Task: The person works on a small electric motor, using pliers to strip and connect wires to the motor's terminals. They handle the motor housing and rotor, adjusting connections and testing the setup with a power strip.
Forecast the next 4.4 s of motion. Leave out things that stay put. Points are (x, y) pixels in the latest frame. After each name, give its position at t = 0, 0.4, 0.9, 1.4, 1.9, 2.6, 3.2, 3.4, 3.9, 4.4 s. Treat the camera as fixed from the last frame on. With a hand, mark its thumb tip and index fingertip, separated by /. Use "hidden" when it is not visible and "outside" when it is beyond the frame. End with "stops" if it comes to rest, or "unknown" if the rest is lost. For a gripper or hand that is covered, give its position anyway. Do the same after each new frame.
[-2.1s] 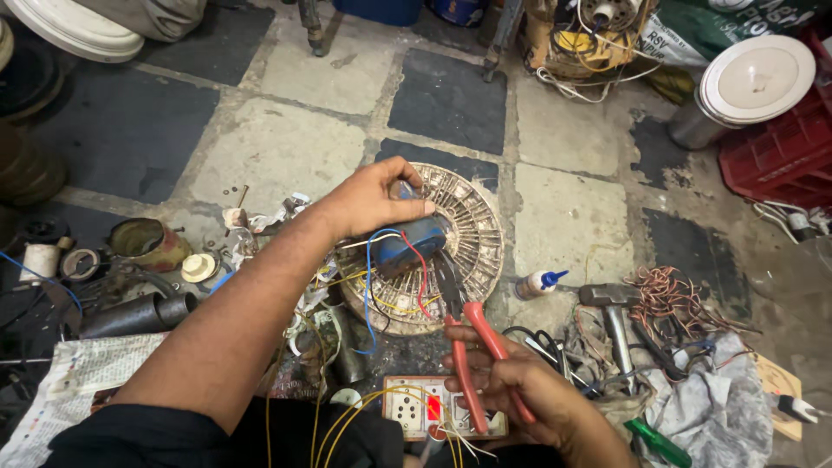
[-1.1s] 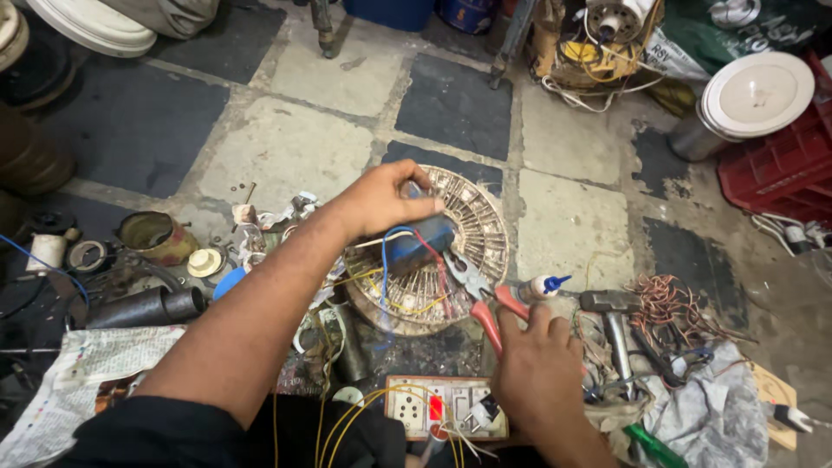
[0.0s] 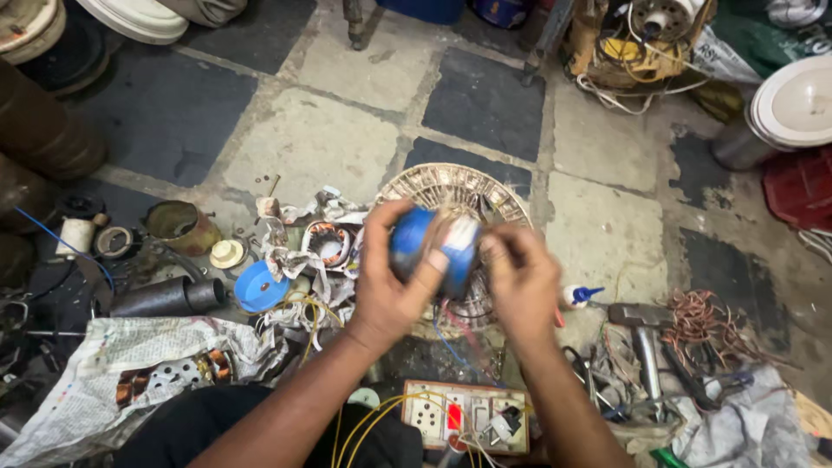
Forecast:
copper-wound motor stator with wires: (437, 247) (441, 247) (448, 255) (450, 260) (442, 258) (442, 255) (443, 258) (442, 254) stops
blue motor cover with rotor and shaft: (411, 239) (423, 233) (433, 239) (430, 250) (421, 246) (426, 239) stops
blue motor end cover with label: (459, 255) (459, 259) (472, 264) (472, 271) (461, 270) stops
left hand: (441, 250)/(406, 196) (432, 232)/(420, 198) (471, 261)/(439, 206) (455, 261)/(436, 222) (447, 250)/(431, 217) stops
right hand: (489, 239)/(492, 231) (497, 239)/(500, 246) (501, 247)/(499, 246) (500, 276)/(507, 260) (503, 261)/(501, 250) (496, 261)/(503, 260) (498, 264)/(496, 264) stops

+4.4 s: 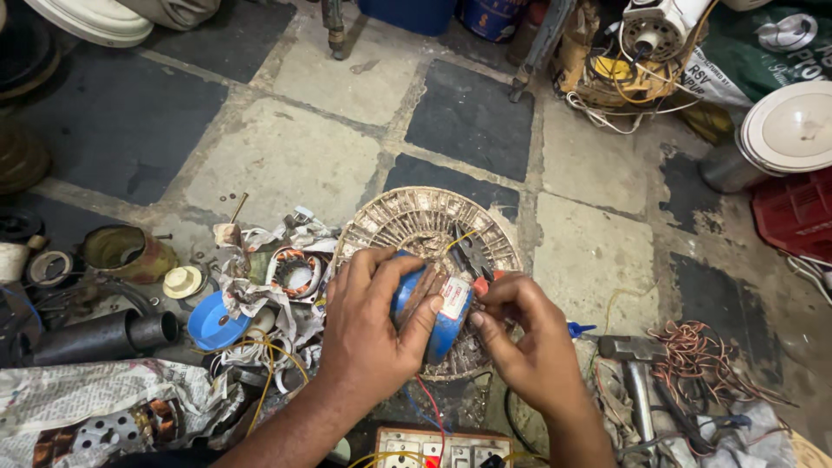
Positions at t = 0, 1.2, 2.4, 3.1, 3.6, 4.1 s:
copper-wound motor stator with wires: (420, 299) (413, 295) (408, 317) (407, 311) (404, 320) (395, 314)
blue motor cover with rotor and shaft: (406, 283) (386, 292) (383, 299) (383, 293) (380, 309) (374, 295)
blue motor end cover with label: (449, 315) (448, 292) (434, 326) (435, 319) (431, 329) (423, 318)
left hand: (434, 303)/(414, 261) (428, 294)/(407, 262) (390, 257)/(398, 251) (365, 241)/(377, 235) (380, 226)/(395, 224) (262, 195)/(279, 180)
right hand: (482, 311)/(490, 312) (482, 261)/(485, 260) (465, 321)/(472, 307) (470, 323)/(474, 307) (480, 327)/(493, 316) (405, 353)/(455, 255)

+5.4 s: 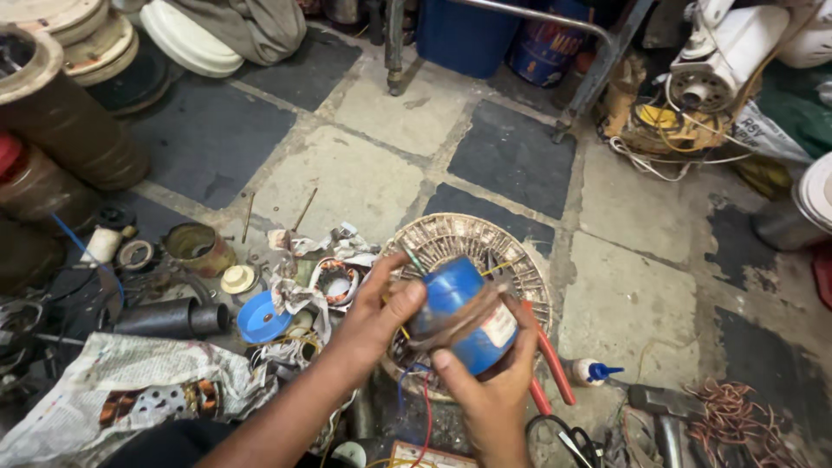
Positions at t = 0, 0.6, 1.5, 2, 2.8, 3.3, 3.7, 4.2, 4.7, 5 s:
red-handled pliers: (530, 322) (530, 322) (532, 428) (573, 423) (494, 357) (483, 389) (483, 389) (497, 348) (539, 381) (540, 425)
copper-wound motor stator with wires: (462, 319) (440, 265) (431, 290) (434, 296) (410, 316) (425, 344) (432, 351) (432, 305) (427, 294) (425, 311)
blue motor cover with rotor and shaft: (451, 289) (457, 245) (454, 277) (453, 282) (438, 314) (454, 356) (460, 367) (443, 277) (438, 275) (438, 288)
blue motor end cover with label: (485, 338) (425, 288) (404, 303) (406, 309) (377, 315) (392, 333) (402, 339) (411, 332) (409, 323) (400, 330)
left hand: (420, 291)/(410, 254) (433, 311)/(410, 267) (427, 330)/(400, 266) (431, 335)/(399, 273) (373, 321)/(388, 267) (383, 325)/(414, 289) (397, 313)/(433, 298) (383, 293)/(447, 311) (379, 284)/(433, 295) (375, 281)/(440, 301)
right hand: (439, 355)/(500, 300) (420, 365)/(470, 323) (522, 389)/(534, 370) (549, 373)/(548, 362) (519, 346)/(566, 330) (434, 420)/(461, 293) (442, 420)/(473, 324) (496, 386)/(534, 314) (539, 387)/(529, 375) (519, 417)/(528, 402)

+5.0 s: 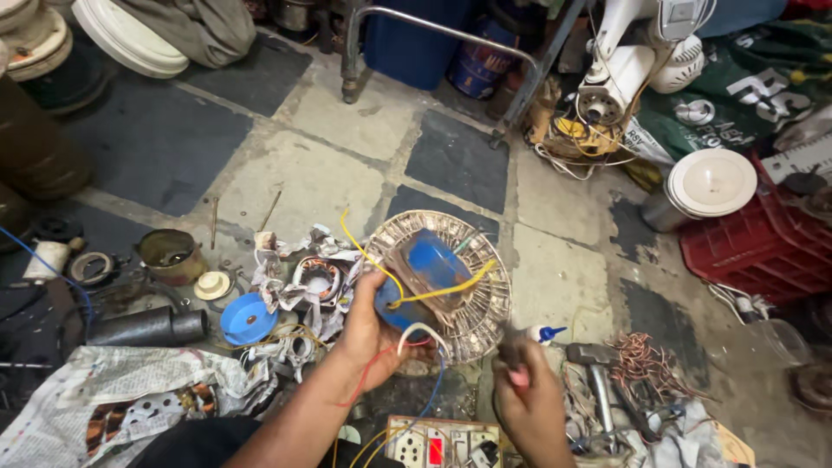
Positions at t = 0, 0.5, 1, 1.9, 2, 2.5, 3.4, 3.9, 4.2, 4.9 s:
red-handled pliers: (517, 368) (504, 334) (508, 309) (474, 314) stops
copper-wound motor stator with wires: (422, 286) (417, 294) (420, 278) (443, 305) (440, 301) (380, 256) (376, 267) (433, 274) (448, 294) (441, 291)
blue motor cover with rotor and shaft: (438, 263) (427, 265) (435, 254) (485, 300) (509, 296) (543, 298) (493, 266) (496, 260) stops
blue motor end cover with label: (403, 304) (401, 312) (407, 299) (408, 315) (406, 311) (333, 273) (366, 292) (384, 302) (395, 312) (422, 337)
left hand: (379, 264)/(433, 277) (380, 271)/(439, 292) (383, 272)/(443, 300) (408, 284)/(427, 285) (401, 282)/(420, 275) (311, 231)/(378, 217) (302, 242)/(373, 223) (364, 256)/(422, 252) (397, 256)/(420, 249) (404, 273)/(436, 276)
right hand: (499, 367)/(505, 354) (496, 333)/(503, 317) (501, 325)/(510, 321) (493, 328)/(502, 262) (519, 324)/(526, 261) (577, 303)/(555, 286) (511, 253)/(510, 256) (429, 337)/(474, 243) (428, 335)/(473, 265) (428, 317)/(473, 259)

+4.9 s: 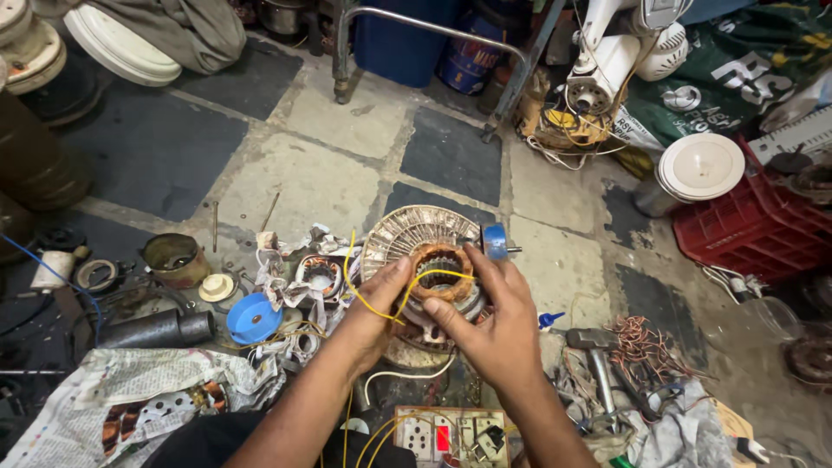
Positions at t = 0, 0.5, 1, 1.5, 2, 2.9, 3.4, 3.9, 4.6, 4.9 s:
red-handled pliers: (472, 303) (472, 303) (472, 303) (472, 303) (472, 303) (488, 342) (501, 359) (609, 365) (470, 383) (427, 389)
copper-wound motor stator with wires: (439, 279) (462, 290) (478, 287) (464, 303) (430, 310) (402, 313) (429, 327) (409, 305) (381, 277) (387, 270)
blue motor end cover with label: (422, 325) (446, 336) hidden hidden hidden hidden hidden (431, 357) (421, 295) (425, 298)
left hand: (403, 263)/(434, 265) (414, 274)/(441, 281) (463, 335)/(460, 300) (449, 350)/(415, 270) (463, 334)/(442, 258) (427, 342)/(398, 280) (453, 367)/(417, 286) (423, 318)/(395, 274) (364, 256)/(385, 265) (382, 270)/(375, 259)
right hand: (427, 305)/(470, 246) (515, 284)/(505, 263) (527, 285)/(485, 274) (526, 285)/(482, 274) (517, 343)/(495, 344) (567, 355)/(548, 340) (612, 406)/(597, 363) (686, 390)/(672, 362) (405, 406)/(420, 383) (447, 367)/(449, 354)

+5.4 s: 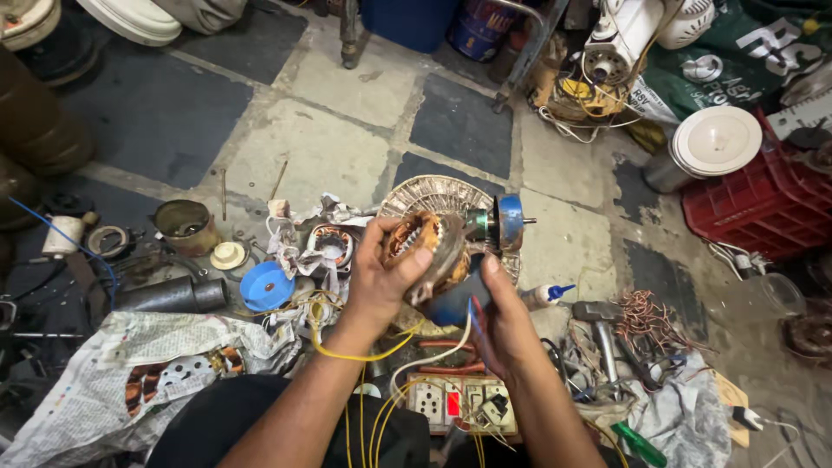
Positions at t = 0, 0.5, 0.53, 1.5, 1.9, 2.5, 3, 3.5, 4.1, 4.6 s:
copper-wound motor stator with wires: (426, 252) (332, 197) (331, 200) (412, 245) (411, 240) (438, 272) (450, 273) (501, 304) (671, 417) (772, 449)
blue motor end cover with label: (458, 299) (491, 444) (516, 430) (530, 319) (469, 284) hidden hidden hidden (524, 286) (524, 286)
left hand: (420, 256)/(407, 227) (292, 189)/(334, 180) (291, 191)/(336, 180) (377, 226)/(437, 235) (381, 223)/(437, 234) (402, 230)/(454, 229) (417, 237)/(469, 255) (466, 274)/(523, 336) (607, 350)/(669, 456) (695, 378)/(749, 466)
right hand: (486, 260)/(454, 249) (582, 335)/(529, 300) (608, 338)/(546, 303) (595, 306)/(530, 294) (506, 268)/(487, 271) (460, 278)/(470, 246) (470, 264)/(483, 246) (537, 259)/(538, 275) (781, 460)/(733, 399) outside/(798, 412)

